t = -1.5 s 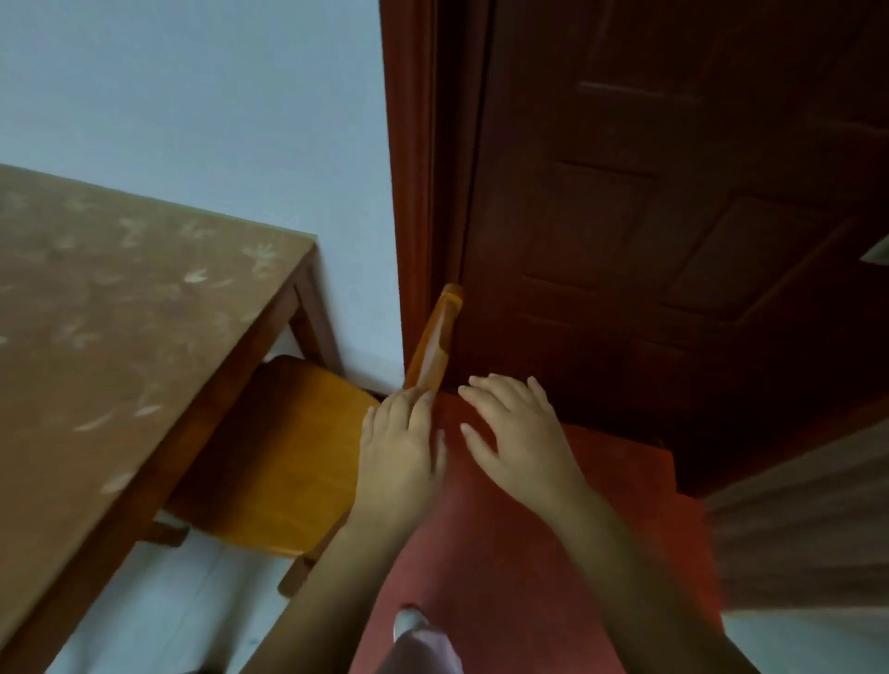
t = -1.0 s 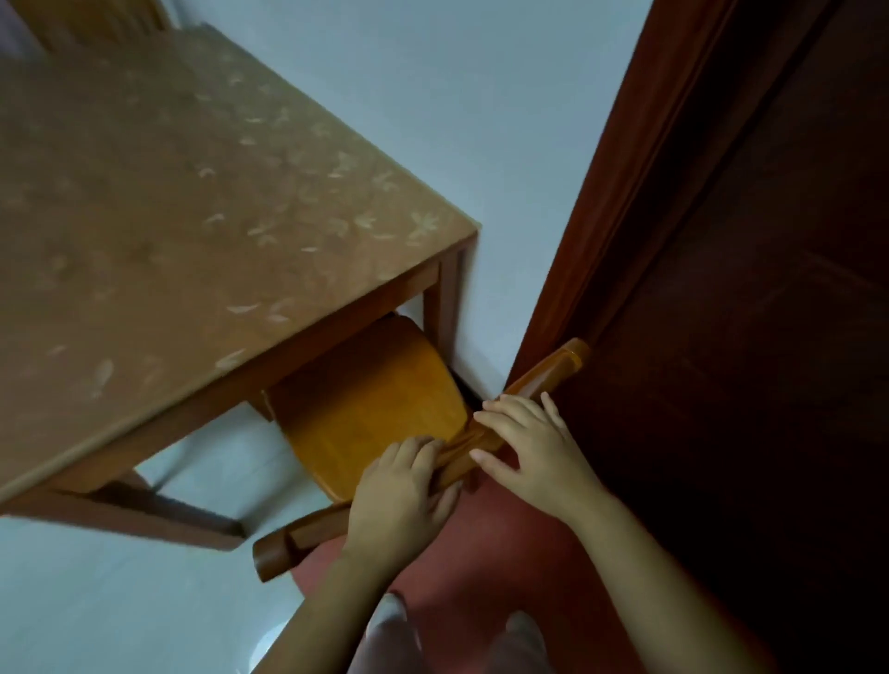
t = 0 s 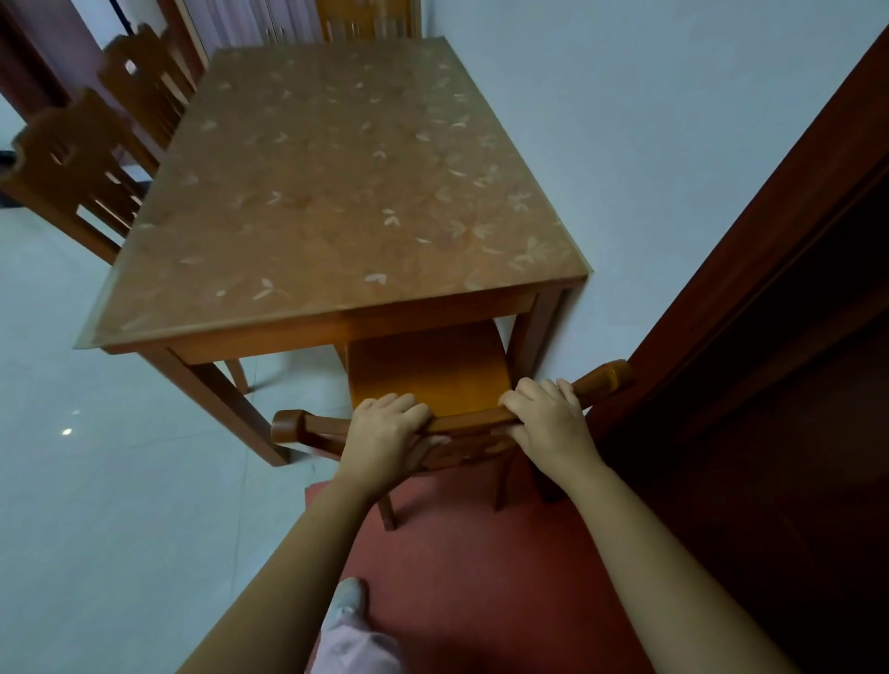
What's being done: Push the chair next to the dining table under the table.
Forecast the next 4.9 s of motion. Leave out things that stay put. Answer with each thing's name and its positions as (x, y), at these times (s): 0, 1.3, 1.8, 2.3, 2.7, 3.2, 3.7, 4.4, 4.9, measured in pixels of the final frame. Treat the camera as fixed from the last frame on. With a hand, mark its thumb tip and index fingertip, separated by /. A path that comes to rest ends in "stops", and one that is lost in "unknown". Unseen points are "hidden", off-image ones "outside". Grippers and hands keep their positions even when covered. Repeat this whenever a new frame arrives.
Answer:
wooden dining chair with slatted back: (444, 414) (461, 353) (458, 353) (455, 352) (455, 354) stops
left hand: (449, 431)/(423, 427) (467, 310)/(446, 312) (460, 306)/(440, 305) (456, 298)/(435, 300) (456, 301)/(436, 300) (447, 298)/(437, 289) (408, 331)/(403, 320) (289, 432)/(285, 418) outside
right hand: (504, 428)/(506, 413) (502, 309)/(509, 299) (496, 304)/(504, 295) (488, 299)/(496, 290) (489, 299)/(497, 291) (491, 296)/(495, 284) (492, 320)/(494, 284) (349, 406)/(348, 376) (46, 414)/(57, 391)

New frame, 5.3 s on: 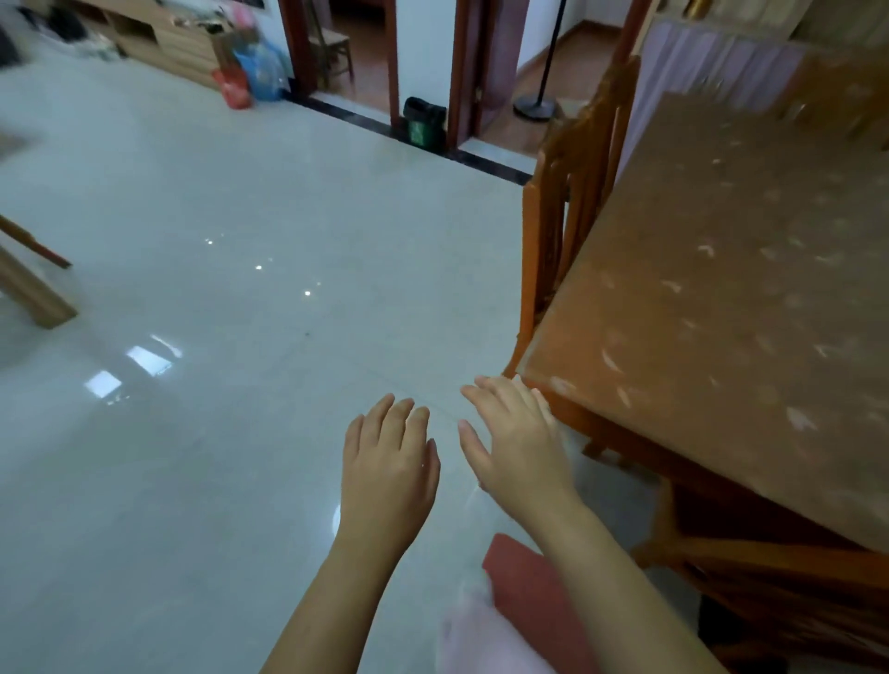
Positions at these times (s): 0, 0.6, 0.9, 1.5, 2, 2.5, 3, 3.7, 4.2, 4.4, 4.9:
left hand: (423, 436)/(420, 410) (435, 184)/(431, 182) (434, 146)/(432, 148) (443, 63)/(444, 67) (516, 27)/(518, 32) (541, 26)/(546, 18) (607, 2)/(612, 7) (717, 17)/(723, 23) (797, 19)/(804, 26) (821, 26)/(829, 33) (861, 54)/(876, 62)
right hand: (465, 414)/(466, 394) (457, 176)/(462, 167) (460, 139)/(462, 131) (468, 61)/(475, 59) (527, 46)/(537, 38) (557, 25)/(566, 19) (620, 4)/(627, 9) (719, 34)/(730, 31) (788, 37)/(803, 34) (814, 41)/(826, 41) (846, 57)/(859, 61)

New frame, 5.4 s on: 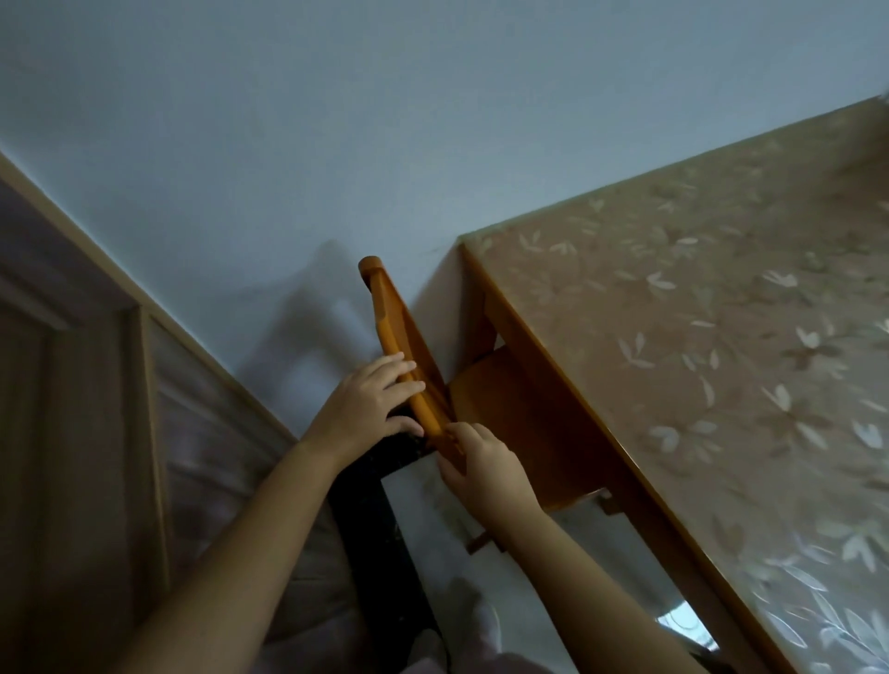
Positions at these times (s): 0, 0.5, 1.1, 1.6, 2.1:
wooden dining chair with slatted back: (458, 396) (459, 385) (465, 369) (470, 357) (472, 355)
left hand: (422, 424)/(417, 385) (421, 399)/(435, 371) (442, 380)/(455, 349) (460, 371)/(472, 338) (471, 387)/(468, 348)
right hand: (438, 452)/(442, 421) (456, 436)/(456, 415) (473, 411)/(472, 384) (492, 396)/(489, 373) (495, 397)/(497, 374)

